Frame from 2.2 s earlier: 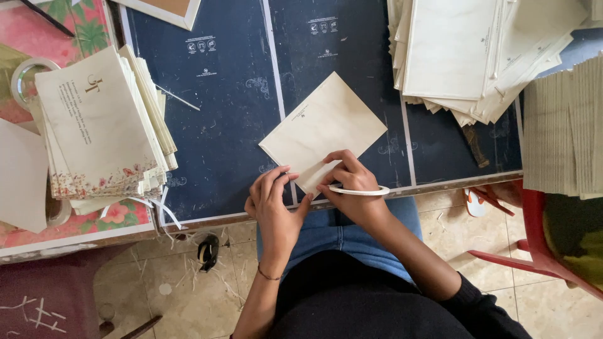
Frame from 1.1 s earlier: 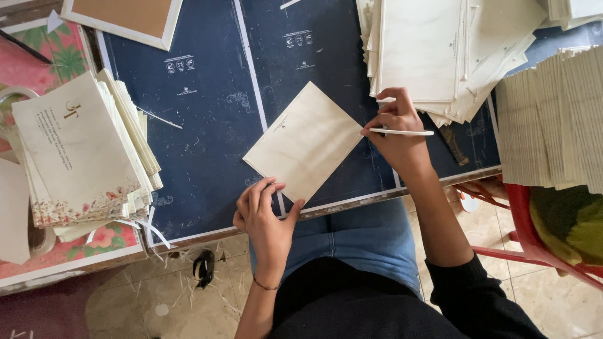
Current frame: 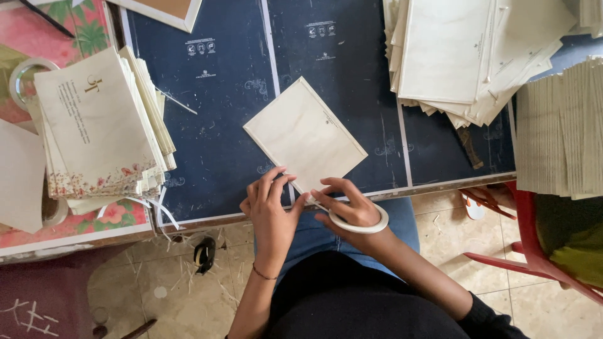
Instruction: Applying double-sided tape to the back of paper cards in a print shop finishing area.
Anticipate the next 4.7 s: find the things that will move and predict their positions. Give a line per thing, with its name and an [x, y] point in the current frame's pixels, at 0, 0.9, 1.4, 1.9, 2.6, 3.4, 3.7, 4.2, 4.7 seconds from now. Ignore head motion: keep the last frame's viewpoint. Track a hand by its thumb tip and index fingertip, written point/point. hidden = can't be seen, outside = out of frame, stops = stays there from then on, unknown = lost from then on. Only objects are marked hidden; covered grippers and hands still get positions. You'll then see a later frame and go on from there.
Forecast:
white double-sided tape roll: [358, 218] [365, 191] [402, 152] [385, 182] [396, 212] [512, 165] [531, 130] [420, 196] [366, 203]
cream invitation card: [305, 139] [303, 138] [304, 139] [299, 140] [299, 139] [465, 58] [462, 38] stops
cream invitation card: [95, 119] [95, 119] [95, 119] [95, 119] [95, 119] [95, 119] [93, 131] [330, 152] [344, 146]
left hand: [310, 194]/[295, 182] [313, 200]/[293, 182] [314, 201]/[295, 182] [292, 195]/[281, 177] [349, 177]/[342, 162] [190, 143]/[138, 124] [138, 166]/[133, 153] [305, 151]/[289, 146] [316, 197]/[311, 192]
right hand: [317, 214]/[313, 195] [328, 188]/[332, 181] [368, 151]/[369, 148] [353, 175]/[357, 174] [361, 191]/[362, 194] [476, 129]/[517, 116] [480, 91]/[538, 72] [376, 173]/[377, 170] [327, 205]/[331, 199]

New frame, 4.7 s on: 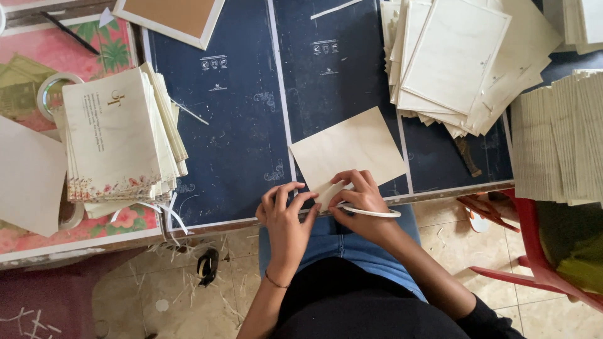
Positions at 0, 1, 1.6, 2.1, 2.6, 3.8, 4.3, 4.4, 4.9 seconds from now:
white double-sided tape roll: [368, 210] [452, 180] [440, 184] [366, 221] [374, 222] [422, 177] [392, 205] [375, 215] [370, 221]
cream invitation card: [348, 155] [350, 157] [350, 155] [333, 144] [330, 144] [329, 146] [344, 145] [343, 151] [338, 148]
left hand: [320, 203]/[315, 198] [325, 206]/[317, 199] [323, 204]/[315, 195] [325, 189]/[318, 181] [327, 199]/[314, 188] [328, 204]/[315, 191] [295, 179]/[290, 169] [298, 179]/[293, 167] [324, 197]/[313, 188]
right hand: [331, 211]/[335, 206] [411, 168]/[416, 166] [411, 168]/[416, 173] [333, 205]/[336, 208] [336, 205]/[337, 198] [384, 167]/[390, 164] [359, 199]/[364, 201] [340, 208]/[346, 211] [326, 220]/[327, 198]

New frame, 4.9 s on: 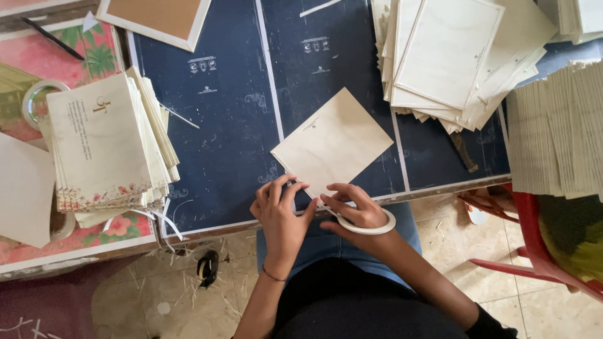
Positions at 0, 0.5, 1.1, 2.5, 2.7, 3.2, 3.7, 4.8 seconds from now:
white double-sided tape roll: [367, 220] [366, 201] [425, 160] [365, 224] [369, 220] [364, 204] [366, 200] [407, 158]
cream invitation card: [332, 147] [332, 146] [333, 147] [312, 147] stops
right hand: [321, 221]/[322, 199] [329, 193]/[334, 192] [383, 151]/[387, 148] [328, 212]/[321, 198] [332, 204]/[332, 199] [329, 197]/[334, 197] [330, 199]/[333, 198] [373, 155]/[376, 152]

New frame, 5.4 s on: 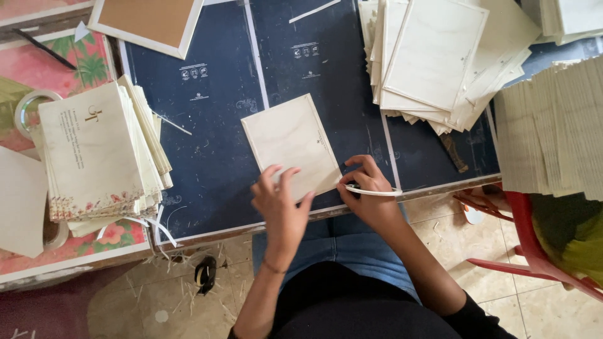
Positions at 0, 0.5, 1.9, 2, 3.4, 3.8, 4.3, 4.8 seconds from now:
white double-sided tape roll: [373, 190] [383, 192] [508, 106] [500, 108] [350, 210] [383, 190] [417, 164] [402, 189]
cream invitation card: [291, 151] [290, 152] [448, 36] [430, 44] [427, 49] stops
cream invitation card: [91, 148] [91, 148] [93, 149] [99, 153] [319, 157] [315, 158] [318, 158] [324, 156]
left hand: [311, 196]/[298, 172] [337, 185]/[322, 161] [165, 169]/[114, 160] [157, 190]/[131, 168] [304, 212]/[295, 205] [308, 213]/[295, 207] [306, 214]/[295, 208] [293, 191]/[284, 184]
right hand: [339, 187]/[343, 185] [350, 181]/[352, 181] [464, 82]/[486, 68] [458, 79]/[482, 68] [312, 213]/[316, 209] [342, 186]/[345, 184] [377, 156]/[385, 155] [375, 188]/[380, 183]

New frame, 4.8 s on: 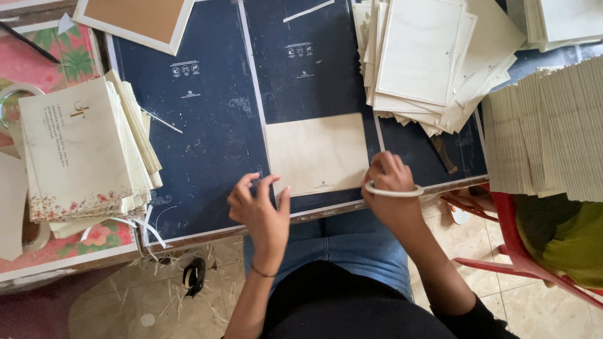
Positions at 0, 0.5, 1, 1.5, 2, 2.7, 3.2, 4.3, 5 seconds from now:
white double-sided tape roll: [394, 189] [344, 219] [361, 214] [355, 199] [403, 168] [386, 189] [337, 220] [357, 186] [404, 148]
cream invitation card: [318, 155] [308, 145] [308, 146] [309, 146] [308, 147] [323, 143] [314, 151] stops
left hand: [286, 190]/[277, 183] [307, 192]/[297, 188] [311, 203]/[297, 189] [316, 207]/[297, 189] [314, 206]/[297, 189] [294, 194]/[282, 178] [297, 199]/[289, 193] [306, 206]/[290, 192] [306, 208]/[290, 193]
right hand: [367, 187]/[373, 183] [311, 209]/[308, 191] [324, 202]/[325, 195] [322, 197]/[328, 194] [365, 163]/[369, 160] [362, 190]/[364, 188] [300, 218]/[298, 194] [324, 190]/[326, 186] [372, 145]/[377, 143]

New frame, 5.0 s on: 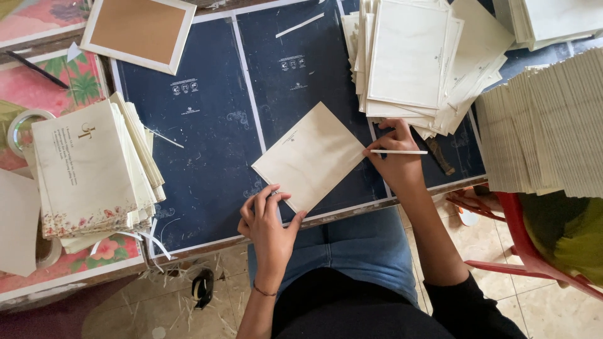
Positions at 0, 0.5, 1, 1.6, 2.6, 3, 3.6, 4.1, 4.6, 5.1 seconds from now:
white double-sided tape roll: [399, 152] [360, 216] [350, 230] [346, 208] [345, 203] [344, 203] [376, 173] [381, 159] [375, 181] [364, 194]
cream invitation card: [309, 159] [306, 168] [289, 160] [290, 160] [290, 159] [290, 160] [290, 161] [289, 161] [289, 164] [285, 161]
left hand: [305, 215]/[289, 201] [303, 205]/[286, 191] [303, 212]/[288, 201] [307, 217]/[288, 200] [313, 215]/[289, 201] [308, 208]/[290, 200] [309, 210]/[292, 200] [308, 211]/[291, 202] [296, 216]/[285, 205] outside
right hand: [368, 150]/[371, 149] [339, 224]/[340, 219] [313, 221]/[307, 207] [311, 206]/[317, 206] [312, 206]/[316, 204] [311, 203]/[317, 207] [339, 176]/[344, 171] [348, 160]/[352, 160] [344, 172]/[341, 173] [336, 177]/[340, 182]

